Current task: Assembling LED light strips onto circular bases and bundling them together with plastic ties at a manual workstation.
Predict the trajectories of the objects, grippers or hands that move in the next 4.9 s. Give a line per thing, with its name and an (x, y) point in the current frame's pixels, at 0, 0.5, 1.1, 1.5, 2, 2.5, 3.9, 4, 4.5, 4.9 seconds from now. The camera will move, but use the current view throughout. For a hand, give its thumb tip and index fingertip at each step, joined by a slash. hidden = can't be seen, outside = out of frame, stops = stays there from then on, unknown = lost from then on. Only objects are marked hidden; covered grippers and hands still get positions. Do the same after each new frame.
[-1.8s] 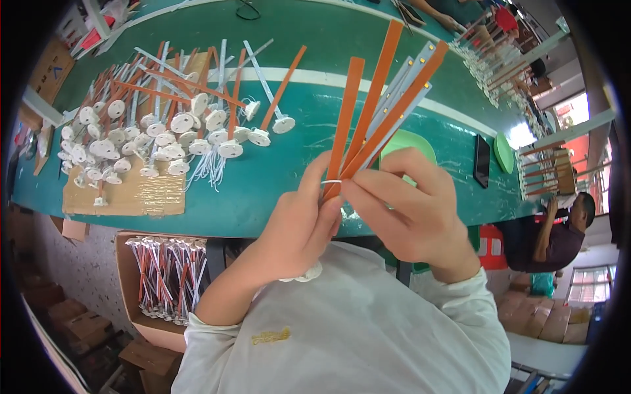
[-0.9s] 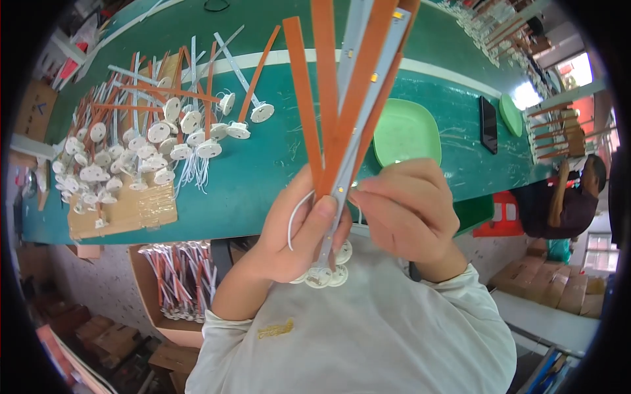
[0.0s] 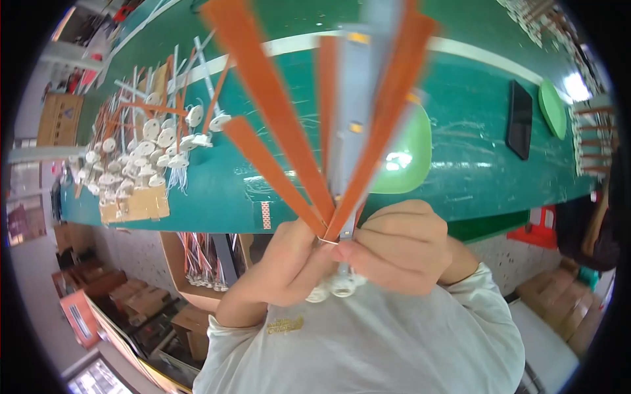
bundle of LED strips with round bases: (335, 202) (286, 217) (295, 236) (280, 240) (308, 244) (279, 236) (297, 251) (298, 251) (311, 262) (298, 253)
white plastic twist tie: (328, 241) (303, 242) (309, 262) (292, 253) (305, 257) (295, 253) (303, 267) (306, 266) (304, 270) (303, 272)
left hand: (333, 250)/(346, 213) (277, 233)/(309, 245) (292, 252)/(316, 245) (279, 261)/(297, 243) (296, 241)/(314, 262) (278, 254)/(285, 231) (290, 267)/(296, 250) (294, 267)/(296, 250) (296, 278)/(300, 266) (299, 269)/(300, 254)
right hand: (352, 246)/(346, 246) (322, 261)/(329, 252) (316, 255)/(313, 248) (298, 259)/(294, 253) (327, 268)/(315, 269) (300, 259)/(295, 249) (324, 264)/(320, 260) (313, 269)/(311, 263) (312, 271)/(300, 285) (315, 276)/(314, 274)

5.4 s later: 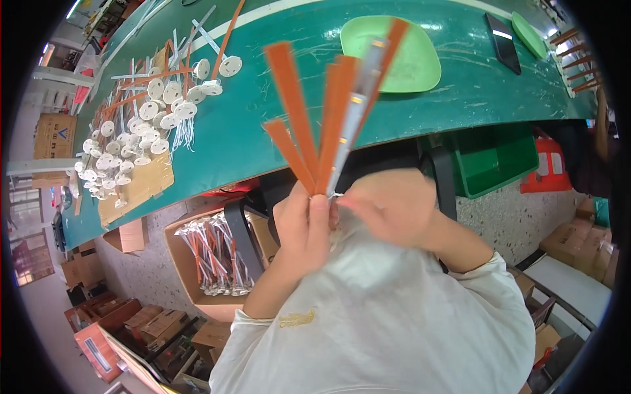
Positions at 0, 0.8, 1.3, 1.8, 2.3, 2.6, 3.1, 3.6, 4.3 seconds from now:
bundle of LED strips with round bases: (323, 169) (144, 291) (227, 265) (232, 246) hidden hidden hidden hidden hidden
bundle of LED strips with round bases: hidden hidden hidden hidden (136, 92) (145, 86) (147, 58) (172, 14) outside
left hand: (323, 194)/(330, 181) (137, 281)/(141, 283) (217, 268)/(220, 260) (236, 237)/(240, 246) (130, 218)/(141, 218) (140, 148)/(142, 154) (144, 142)/(148, 149) stops
right hand: (348, 204)/(348, 196) (158, 193)/(145, 187) (164, 187)/(150, 181) (164, 194)/(147, 186) (159, 193)/(150, 185) (150, 96)/(164, 74) (166, 69)/(167, 64) (163, 30)/(169, 23) outside

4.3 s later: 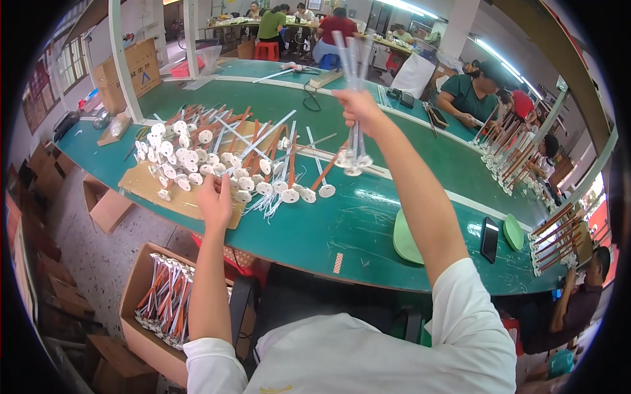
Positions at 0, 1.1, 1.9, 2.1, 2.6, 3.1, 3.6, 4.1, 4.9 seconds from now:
bundle of LED strips with round bases: (355, 110) (382, 106) (294, 123) (272, 137) (256, 130) (272, 115) (317, 95) (309, 147) (331, 143)
right hand: (336, 91)/(341, 102) (370, 94)/(386, 74) (280, 138)/(297, 133) (262, 150)/(271, 146) (244, 151)/(258, 140) (262, 114)/(271, 112) (307, 84)/(307, 87) (293, 152)/(303, 157) (321, 152)/(325, 145)

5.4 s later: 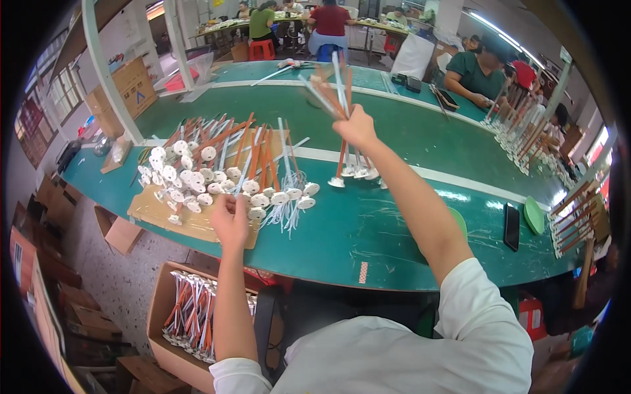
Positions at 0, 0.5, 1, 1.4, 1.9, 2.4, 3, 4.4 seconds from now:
bundle of LED strips with round bases: (350, 123) (359, 145) (370, 144) (375, 146) (371, 144) (402, 148) (399, 173) (226, 270)
left hand: (241, 196)/(237, 203) (384, 137)/(365, 123) (394, 109)/(381, 124) (390, 105)/(378, 103) (387, 92)/(381, 99) (450, 89)/(433, 115) (399, 230)/(400, 211) (211, 270)/(235, 279)
right hand: (338, 126)/(354, 102) (340, 156)/(343, 132) (377, 78)/(379, 32) (333, 84)/(365, 92) (342, 108)/(346, 81) (360, 172)/(356, 144) (393, 141)/(396, 159) (307, 224)/(304, 221)

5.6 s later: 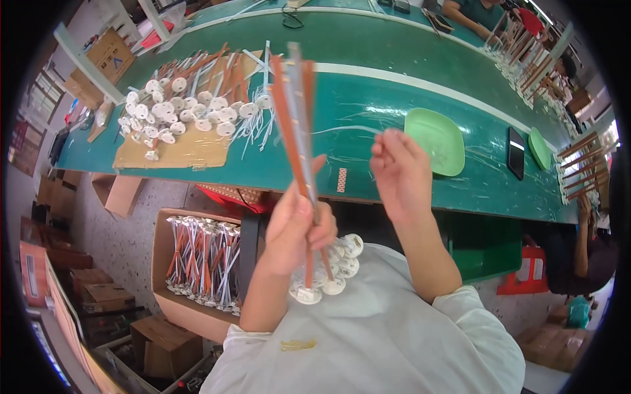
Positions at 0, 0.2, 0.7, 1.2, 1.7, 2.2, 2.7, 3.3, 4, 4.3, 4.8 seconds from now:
bundle of LED strips with round bases: (307, 182) (344, 190) (384, 212) (381, 210) (371, 203) (371, 212) (377, 212) (371, 206) (371, 209) (364, 205) (361, 205)
white plastic twist tie: (347, 128) (333, 198) (365, 235) (396, 227) (386, 219) (374, 225) (381, 238) (371, 221) (383, 234) (377, 224) (374, 220)
left hand: (297, 192)/(316, 158) (343, 204)/(358, 169) (383, 232)/(386, 204) (376, 222)/(388, 237) (372, 209)/(376, 224) (362, 206)/(372, 233) (375, 219)/(378, 231) (367, 215)/(372, 218) (369, 211)/(378, 212) (363, 203)/(372, 202) (361, 204)/(371, 201)
right hand: (389, 134)/(383, 132) (391, 186)/(384, 186) (387, 246)/(385, 229) (398, 232)/(396, 230) (391, 234)/(402, 226) (392, 243)/(396, 234) (379, 239)/(383, 237) (375, 229)/(379, 224) (380, 222)/(382, 218) (385, 220)/(387, 211) (374, 222)/(367, 224)

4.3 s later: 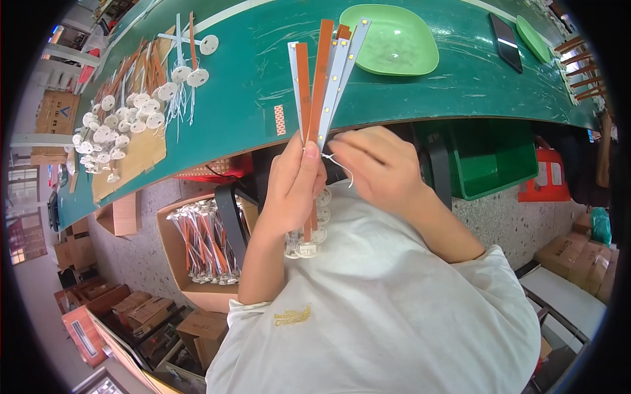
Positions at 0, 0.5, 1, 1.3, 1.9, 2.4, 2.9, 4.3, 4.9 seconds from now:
bundle of LED strips with round bases: (314, 143) (310, 145) (317, 145) (321, 149) (357, 197) (197, 188) (167, 288) (229, 234) (235, 229)
white plastic twist tie: (335, 163) (331, 159) (319, 166) (325, 170) (359, 242) (196, 182) hidden hidden hidden
left hand: (309, 143)/(326, 136) (307, 144)/(324, 134) (333, 177)/(328, 133) (324, 166)/(337, 142) (338, 234)/(375, 138) (169, 190)/(212, 131) (160, 297)/(160, 291) (236, 215)/(221, 218) (239, 206)/(223, 205)
right hand: (346, 154)/(341, 144) (330, 162)/(325, 165) (332, 165)/(326, 181) (334, 182)/(326, 186) (346, 202)/(345, 187) (361, 120)/(371, 120) (208, 135)/(202, 125) (220, 131)/(215, 121) (225, 131)/(221, 119)

